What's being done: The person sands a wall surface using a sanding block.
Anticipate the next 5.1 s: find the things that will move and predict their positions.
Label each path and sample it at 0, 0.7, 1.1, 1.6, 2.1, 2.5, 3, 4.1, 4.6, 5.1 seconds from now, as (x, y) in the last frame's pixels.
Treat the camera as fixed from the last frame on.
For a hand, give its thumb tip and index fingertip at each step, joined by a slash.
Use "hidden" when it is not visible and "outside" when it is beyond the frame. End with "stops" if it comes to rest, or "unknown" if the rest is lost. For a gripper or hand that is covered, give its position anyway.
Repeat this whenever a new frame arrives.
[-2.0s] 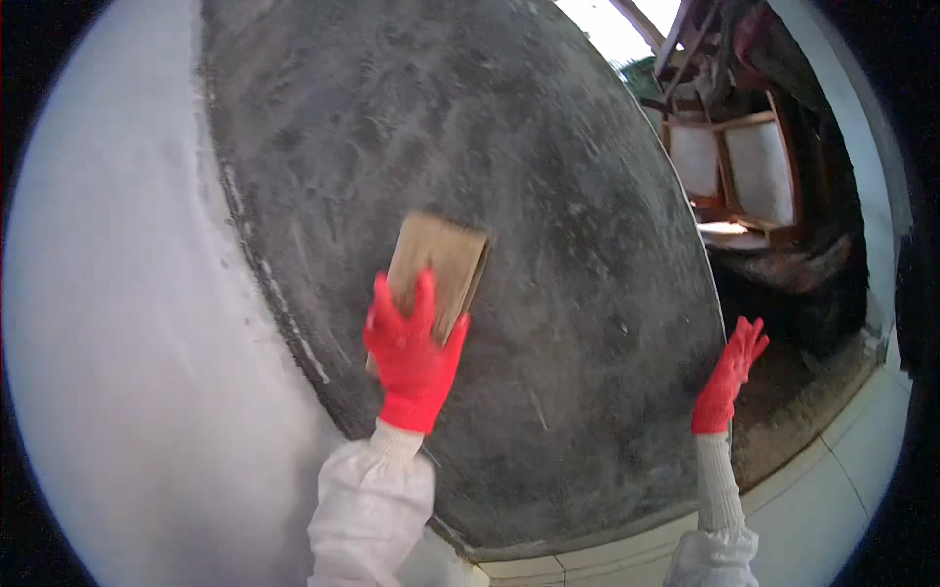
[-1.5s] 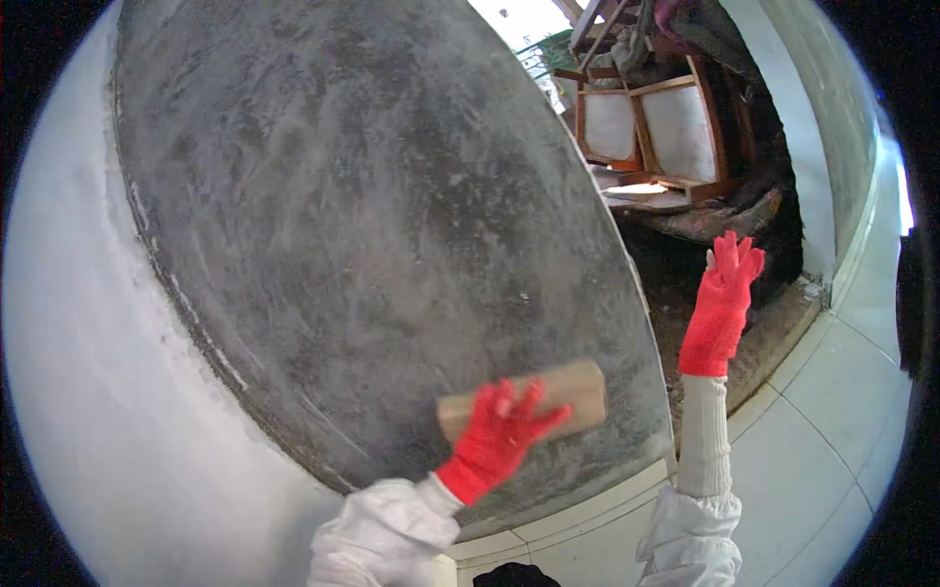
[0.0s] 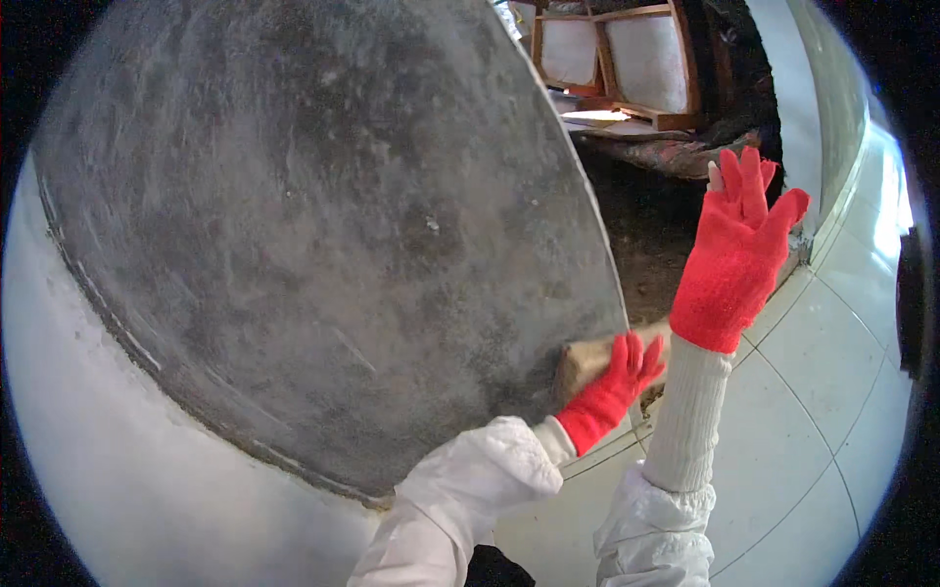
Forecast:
wooden sanding block: (614, 364) (506, 439) (379, 462) (414, 490) (521, 378) (322, 315) (340, 368) (285, 185) (206, 196) (210, 189)
left hand: (621, 378)/(657, 357) (506, 453)/(534, 442) (408, 477)/(380, 463) (432, 500)/(418, 488) (536, 401)/(559, 372) (368, 347)/(333, 293) (366, 391)/(363, 362) (326, 235)/(300, 153) (247, 235)/(195, 169) (251, 230)/(198, 161)
right hand: (800, 207)/(759, 165) (692, 194)/(678, 163) (667, 214)/(679, 179) (660, 226)/(664, 171) (700, 209)/(708, 168) (671, 207)/(681, 172) (739, 245)/(738, 189) (685, 204)/(687, 162) (321, 229)/(323, 161) (311, 207)/(318, 142)

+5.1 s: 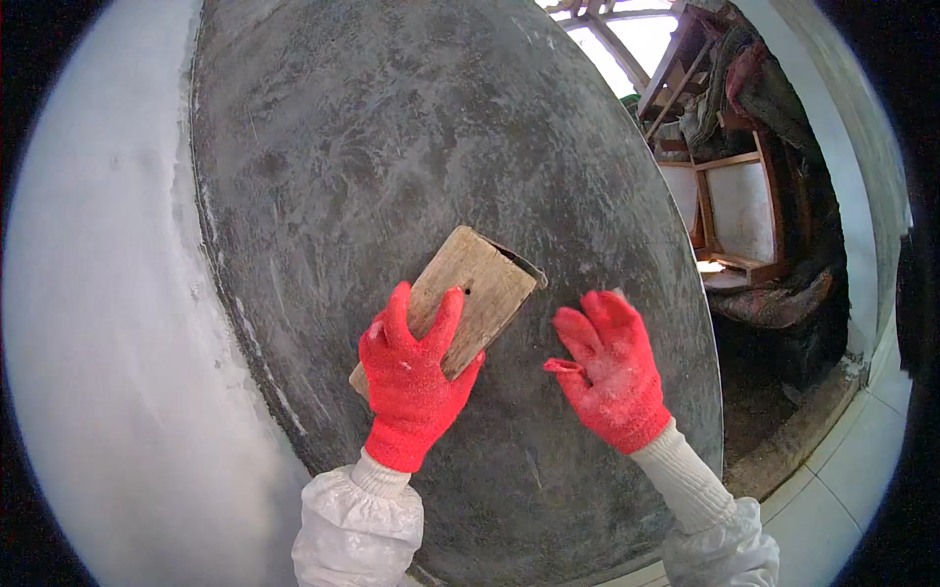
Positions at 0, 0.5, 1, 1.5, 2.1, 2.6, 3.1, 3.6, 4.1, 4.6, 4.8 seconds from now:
wooden sanding block: (448, 316) (449, 316) (450, 317) (450, 317) (522, 366) (563, 363) (545, 377) (548, 308) (553, 320) (599, 385) (618, 386)
right hand: (560, 366)/(560, 314) (552, 377)/(578, 361) (544, 385)/(560, 360) (535, 396)/(540, 351) (710, 417)/(714, 408) (717, 418)/(720, 410) (739, 405)/(731, 403) (740, 410)/(728, 408) (753, 406)/(738, 404) (599, 433)/(627, 387) (599, 409)/(643, 368)

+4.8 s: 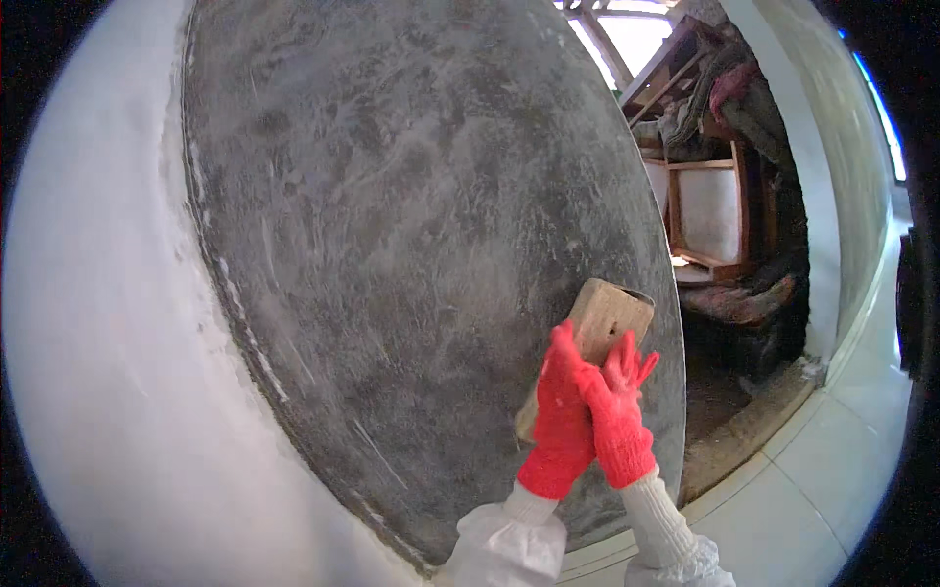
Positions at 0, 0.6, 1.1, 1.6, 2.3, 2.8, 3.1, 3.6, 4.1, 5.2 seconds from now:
wooden sanding block: (590, 355) (598, 268) (604, 251) (588, 272) (538, 389) (601, 306) (451, 250) (504, 234) (509, 366) (651, 490)
left hand: (610, 376)/(567, 328) (628, 529)/(616, 502) (648, 541)/(640, 514) (647, 538)/(640, 513) (509, 431)/(536, 395) (611, 337)/(630, 281) (480, 276)/(463, 208) (524, 269)/(523, 203) (503, 396)/(521, 348) (643, 480)/(675, 470)
right hand: (574, 375)/(611, 341) (561, 283)/(575, 212) (564, 258)/(576, 188) (562, 297)/(563, 231) (525, 402)/(546, 353) (663, 385)/(677, 354) (680, 378)/(691, 349) (705, 363)/(712, 342) (747, 348)/(754, 323) (789, 344)/(801, 302)

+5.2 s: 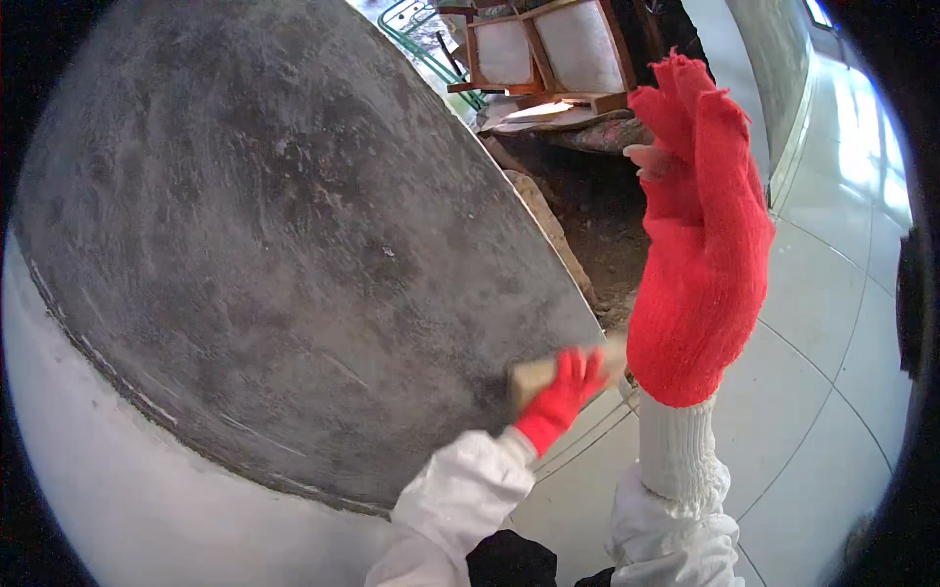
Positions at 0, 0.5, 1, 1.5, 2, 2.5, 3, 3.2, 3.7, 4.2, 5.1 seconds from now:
wooden sanding block: (570, 377) (551, 295) (255, 364) (370, 342) (420, 417) (327, 398) (339, 460) (423, 460) (359, 377) (400, 366) (428, 349)
left hand: (557, 367)/(590, 348) (562, 317)/(592, 285) (303, 374)/(253, 351) (396, 338)/(400, 292) (440, 419)/(432, 397) (349, 418)/(328, 396) (375, 459)/(330, 464) (447, 466)/(424, 458) (397, 388)/(357, 371) (374, 456)/(371, 431) (357, 526)/(365, 518)
right hand: (655, 153)/(657, 80) (703, 162)/(671, 117) (613, 182)/(596, 146) (543, 220)/(542, 165) (503, 235)/(503, 177) (468, 256)/(474, 204) (457, 283)/(455, 237) (427, 304)/(419, 269) (413, 411)/(378, 389) (386, 396)/(414, 348) (437, 341)/(410, 331)

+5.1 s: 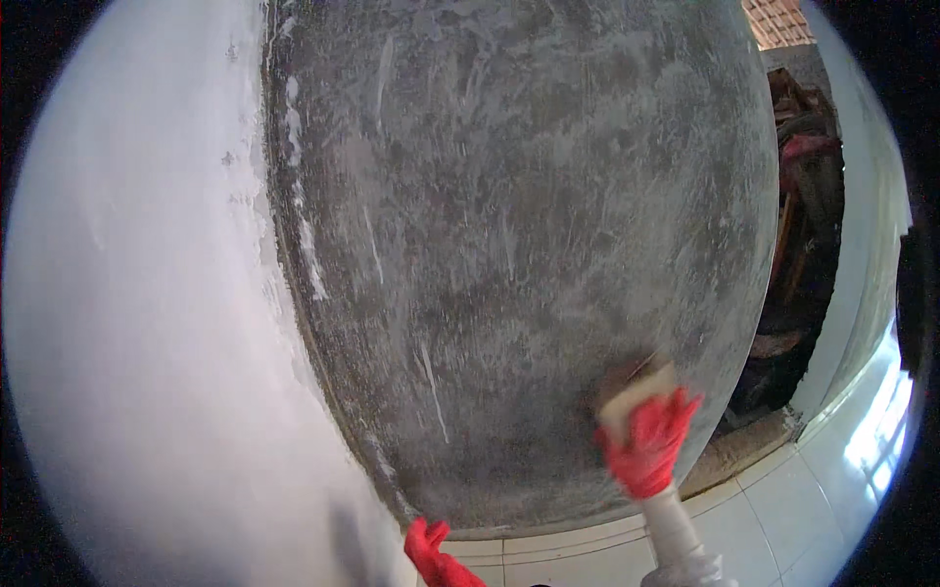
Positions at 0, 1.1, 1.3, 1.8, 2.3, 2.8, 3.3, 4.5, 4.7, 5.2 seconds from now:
wooden sanding block: (639, 411) (615, 423) (727, 334) (715, 278) (645, 90) outside outside hidden hidden hidden
left hand: (414, 527)/(411, 520) (528, 517)/(518, 479) (576, 508)/(568, 474) (587, 376)/(561, 341) (468, 4)/(437, 39) outside unknown
right hand: (636, 408)/(650, 391) (589, 443)/(597, 409) (687, 331)/(729, 303) (718, 279)/(732, 261) (655, 89)/(663, 28) outside outside unknown

